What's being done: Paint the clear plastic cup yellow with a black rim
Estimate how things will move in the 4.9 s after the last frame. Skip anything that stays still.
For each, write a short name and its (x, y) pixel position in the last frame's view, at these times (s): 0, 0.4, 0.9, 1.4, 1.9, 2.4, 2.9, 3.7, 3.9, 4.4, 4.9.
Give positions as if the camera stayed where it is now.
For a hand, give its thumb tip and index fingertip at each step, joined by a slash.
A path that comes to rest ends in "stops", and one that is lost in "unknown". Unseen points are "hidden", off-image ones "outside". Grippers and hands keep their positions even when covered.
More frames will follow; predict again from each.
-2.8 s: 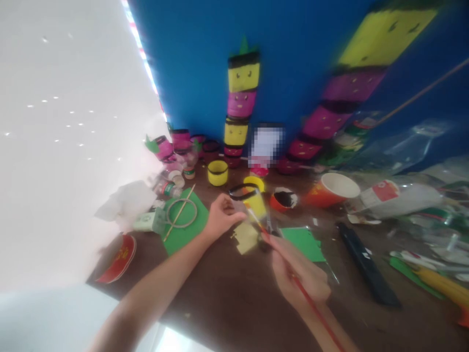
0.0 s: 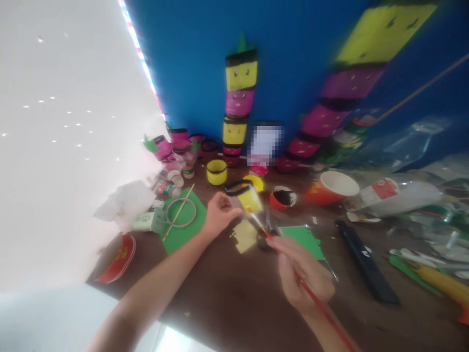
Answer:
red-handled paintbrush: (301, 281) (304, 284) (303, 282) (306, 283) (304, 283) (300, 278) (299, 280) (306, 287) (305, 287) (306, 287) (313, 288)
right hand: (283, 253)/(272, 246) (284, 253)/(273, 249) (284, 252)/(274, 245) (287, 253)/(276, 246) (286, 253)/(274, 247) (282, 251)/(272, 244) (282, 252)/(271, 246) (286, 257)/(275, 253) (285, 256)/(274, 252) (287, 258)/(275, 254) (290, 257)/(278, 254)

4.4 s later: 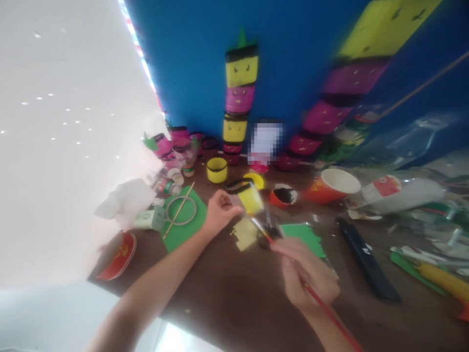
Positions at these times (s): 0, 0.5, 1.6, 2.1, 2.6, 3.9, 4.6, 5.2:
clear plastic cup with yellow paint and black rim: (245, 198) (245, 197) (243, 196) (256, 211) (261, 214) (251, 196) stops
red-handled paintbrush: (306, 285) (313, 286) (352, 277) (310, 279) (305, 281) (343, 260) stops
left hand: (243, 208)/(228, 201) (244, 208)/(229, 201) (229, 193)/(243, 192) (243, 211)/(256, 206) (258, 244)/(265, 211) (239, 211)/(248, 197) stops
right hand: (287, 255)/(275, 252) (290, 254)/(279, 251) (322, 234)/(315, 227) (271, 237)/(291, 217) (268, 238)/(289, 219) (293, 232)/(290, 233) stops

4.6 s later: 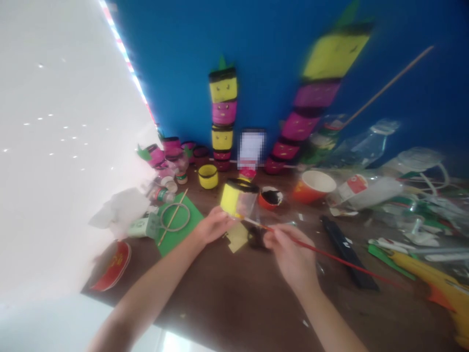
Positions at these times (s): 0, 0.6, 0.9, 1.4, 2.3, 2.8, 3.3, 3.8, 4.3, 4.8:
clear plastic cup with yellow paint and black rim: (239, 198) (239, 199) (238, 198) (236, 198) (233, 197) (232, 196) (230, 195) (233, 199) (232, 198) (228, 195)
left hand: (227, 213)/(239, 200) (226, 213)/(239, 199) (225, 213)/(238, 199) (223, 211)/(236, 199) (221, 210)/(235, 200) (217, 207)/(231, 199) (215, 203)/(233, 201) stops
right hand: (274, 230)/(274, 230) (276, 230)/(275, 229) (275, 229)/(275, 228) (276, 228)/(275, 228) (279, 227)/(278, 226) (279, 226)/(279, 226) (282, 231)/(280, 231) (273, 234)/(274, 233) (273, 232)/(274, 231) (288, 228)/(287, 229)

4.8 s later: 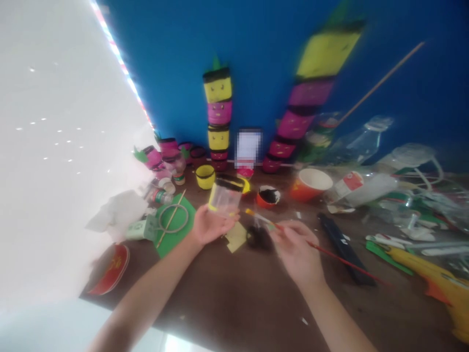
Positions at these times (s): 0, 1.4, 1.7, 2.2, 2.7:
clear plastic cup with yellow paint and black rim: (226, 195) (218, 185) (221, 186) (222, 187) (227, 191)
red-handled paintbrush: (317, 247) (268, 190) (267, 189) (315, 217) (296, 258)
left hand: (210, 204)/(233, 203) (208, 193)/(218, 186) (211, 196)/(219, 187) (213, 198)/(223, 190) (223, 208)/(226, 192)
right hand: (284, 227)/(284, 228) (251, 186)/(248, 191) (250, 185)/(249, 191) (287, 196)/(284, 197) (276, 235)/(277, 234)

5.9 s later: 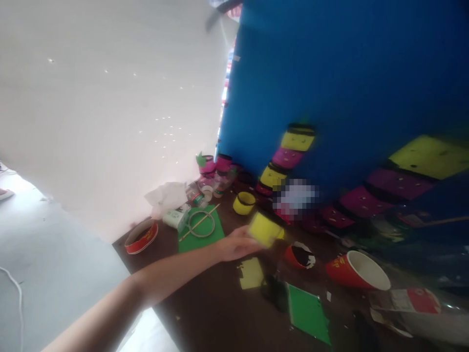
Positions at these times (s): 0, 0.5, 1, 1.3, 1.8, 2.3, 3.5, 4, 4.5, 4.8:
clear plastic cup with yellow paint and black rim: (265, 228) (264, 227) (272, 234) (273, 237) stops
red-handled paintbrush: hidden hidden (328, 343) (321, 338) (320, 345) (320, 342) (309, 348) (309, 348) (303, 341) (309, 344)
left hand: (256, 244)/(265, 229) (257, 244)/(266, 227) (264, 252)/(272, 236) (266, 255)/(272, 238) stops

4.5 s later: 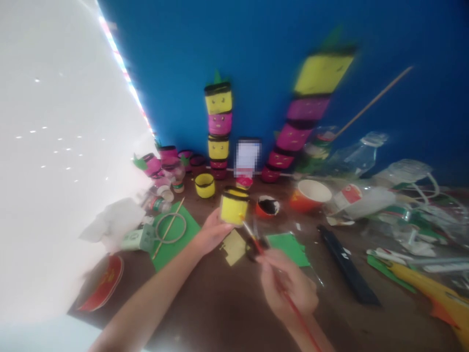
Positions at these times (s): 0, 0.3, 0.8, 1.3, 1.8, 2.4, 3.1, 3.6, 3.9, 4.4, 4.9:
red-handled paintbrush: (281, 288) (287, 288) (286, 288) (277, 289) (283, 288) (282, 288) (281, 291) (288, 289) (284, 290) (283, 290) (293, 284)
right hand: (268, 264)/(266, 263) (273, 265)/(271, 260) (272, 264)/(270, 263) (267, 267)/(264, 267) (269, 264)/(268, 261) (269, 266)/(268, 263) (269, 268)/(267, 266) (275, 267)/(273, 265) (271, 266)/(269, 265) (272, 268)/(269, 267) (276, 263)/(274, 252)

